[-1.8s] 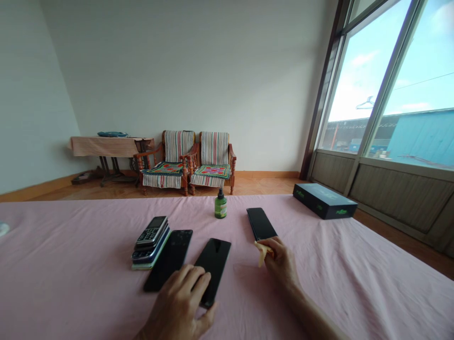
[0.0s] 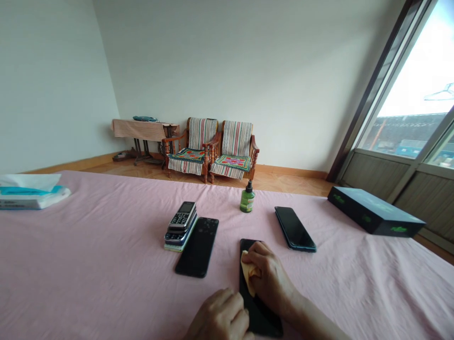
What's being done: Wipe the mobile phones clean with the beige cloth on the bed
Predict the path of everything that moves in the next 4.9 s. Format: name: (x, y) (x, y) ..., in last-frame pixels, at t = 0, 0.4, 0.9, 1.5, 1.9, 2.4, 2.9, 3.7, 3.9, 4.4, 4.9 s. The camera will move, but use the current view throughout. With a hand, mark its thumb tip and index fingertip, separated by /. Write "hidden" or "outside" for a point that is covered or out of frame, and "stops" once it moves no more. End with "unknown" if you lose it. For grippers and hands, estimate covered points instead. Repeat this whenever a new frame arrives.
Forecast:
beige cloth: (249, 270) (247, 259) (247, 268) (248, 286) (259, 258) (266, 261) (261, 251) (248, 248) (247, 247) (249, 245) (254, 246)
right hand: (259, 270)/(242, 266) (256, 260)/(240, 257) (255, 264)/(241, 264) (258, 289)/(240, 285) (269, 264)/(255, 257) (275, 266)/(261, 260) (271, 252)/(257, 246) (255, 246)/(243, 243) (254, 245)/(243, 242) (255, 243)/(244, 240) (260, 240)/(251, 241)

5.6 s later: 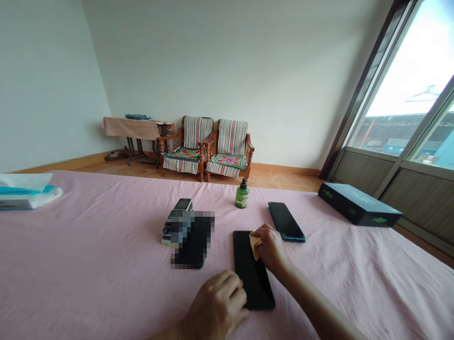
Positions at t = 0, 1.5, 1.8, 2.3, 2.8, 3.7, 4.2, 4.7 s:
beige cloth: (255, 245) (248, 284) (245, 277) (242, 261) (242, 250) (237, 249) (235, 253) (240, 248)
left hand: (251, 310)/(248, 307) (243, 321)/(236, 266) (242, 318)/(235, 269) (240, 314)/(234, 276) (243, 313)/(245, 303) (244, 315)/(245, 303) (243, 316)/(242, 306) (243, 315)/(243, 300)
right hand: (264, 245)/(250, 240) (257, 284)/(237, 288) (250, 278)/(232, 285) (248, 261)/(229, 261) (249, 249)/(232, 248) (242, 245)/(229, 246) (245, 247)/(232, 248) (248, 244)/(235, 245)

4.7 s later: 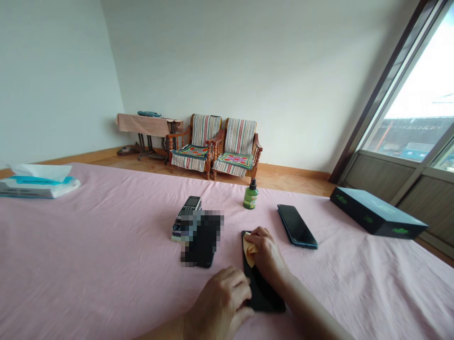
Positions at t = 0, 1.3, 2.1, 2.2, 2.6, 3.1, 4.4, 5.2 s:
beige cloth: (249, 249) (267, 290) (258, 244) (255, 248) (271, 319) (267, 248) (257, 271) (276, 330)
left hand: (251, 319)/(252, 304) (249, 315)/(256, 301) (250, 313)/(254, 270) (250, 314)/(254, 270) (250, 312)/(251, 260) (251, 314)/(253, 267) (249, 313)/(247, 256) (245, 312)/(256, 264)
right hand: (257, 246)/(243, 246) (270, 287)/(251, 279) (265, 243)/(248, 235) (261, 247)/(245, 239) (272, 321)/(251, 314) (273, 249)/(255, 241) (257, 264)/(241, 261) (271, 321)/(260, 330)

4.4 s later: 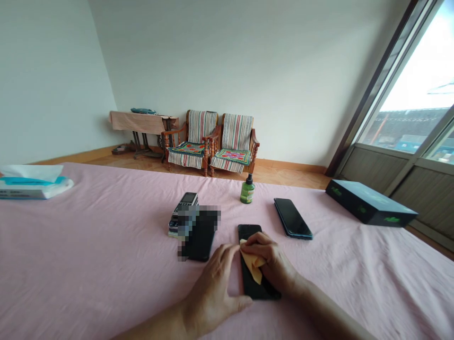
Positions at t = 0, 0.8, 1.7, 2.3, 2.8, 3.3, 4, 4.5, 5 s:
smartphone with black screen and silver back: (257, 261) (257, 259) (259, 260) (257, 259) (251, 258) (250, 254) (250, 256) (242, 245) (239, 246)
beige cloth: (253, 263) (270, 317) (280, 324) (289, 291) (254, 229) (252, 275) (272, 245) (257, 273) (247, 231)
left hand: (245, 302)/(243, 248) (241, 302)/(251, 256) (240, 300)/(252, 258) (243, 305)/(257, 264) (247, 300)/(256, 289) (247, 301)/(253, 296) (240, 297)/(248, 261) (242, 285)/(244, 272) (230, 280)/(239, 279)
right hand: (253, 255)/(237, 253) (265, 308)/(255, 317) (273, 309)/(265, 329) (284, 282)/(274, 287) (258, 230)/(244, 224) (253, 271)/(238, 272) (258, 243)/(259, 243) (248, 265)/(238, 259) (249, 227)/(234, 222)

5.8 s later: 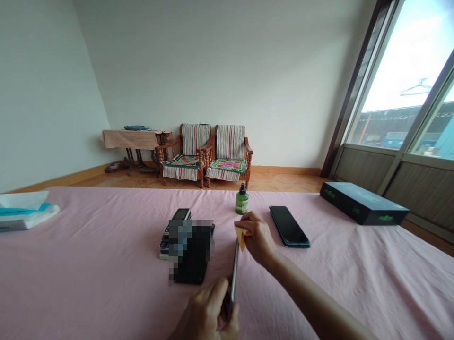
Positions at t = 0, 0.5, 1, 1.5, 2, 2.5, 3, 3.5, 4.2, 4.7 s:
smartphone with black screen and silver back: (233, 265) (233, 267) (235, 267) (237, 267) (236, 266) (236, 264) (239, 265) (238, 264) (241, 268) (237, 275)
beige cloth: (242, 235) (242, 239) (243, 262) (243, 269) (246, 258) (248, 275) (250, 272) (250, 272) (256, 276) (250, 269)
left hand: (226, 306)/(231, 308) (227, 304)/(232, 308) (226, 305)/(234, 307) (229, 306)/(237, 308) (227, 307)/(235, 308) (228, 303)/(236, 301) (231, 305)/(240, 300) (229, 300)/(234, 306) (229, 304)/(236, 314) (234, 315)/(241, 280)
right hand: (245, 233)/(230, 231) (248, 240)/(231, 234) (245, 255)/(229, 246) (241, 270)/(235, 254) (242, 254)/(235, 252) (245, 268)/(229, 264) (249, 279)/(233, 275) (249, 278)/(232, 269) (253, 263)/(238, 255) (246, 262)/(231, 256)

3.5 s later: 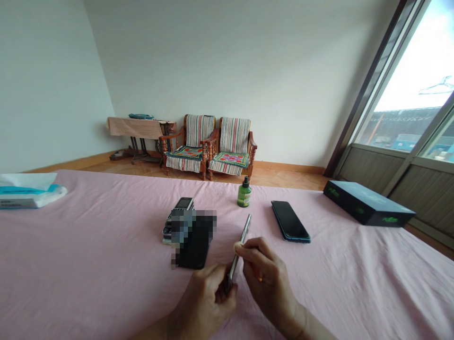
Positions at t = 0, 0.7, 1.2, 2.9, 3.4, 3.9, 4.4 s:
smartphone with black screen and silver back: (238, 253) (241, 257) (237, 263) hidden (238, 267) (236, 261) (241, 267)
beige cloth: (250, 262) (256, 265) (250, 258) (250, 238) (253, 233) (260, 227) (255, 226)
left hand: (228, 286)/(233, 292) (228, 290)/(234, 299) (233, 300)/(241, 269) unknown
right hand: (249, 267)/(233, 257) (253, 253)/(239, 245) (247, 252)/(232, 245) (255, 242)/(245, 242) (258, 237)/(249, 237) (261, 227)/(253, 225) (255, 223)/(248, 219)

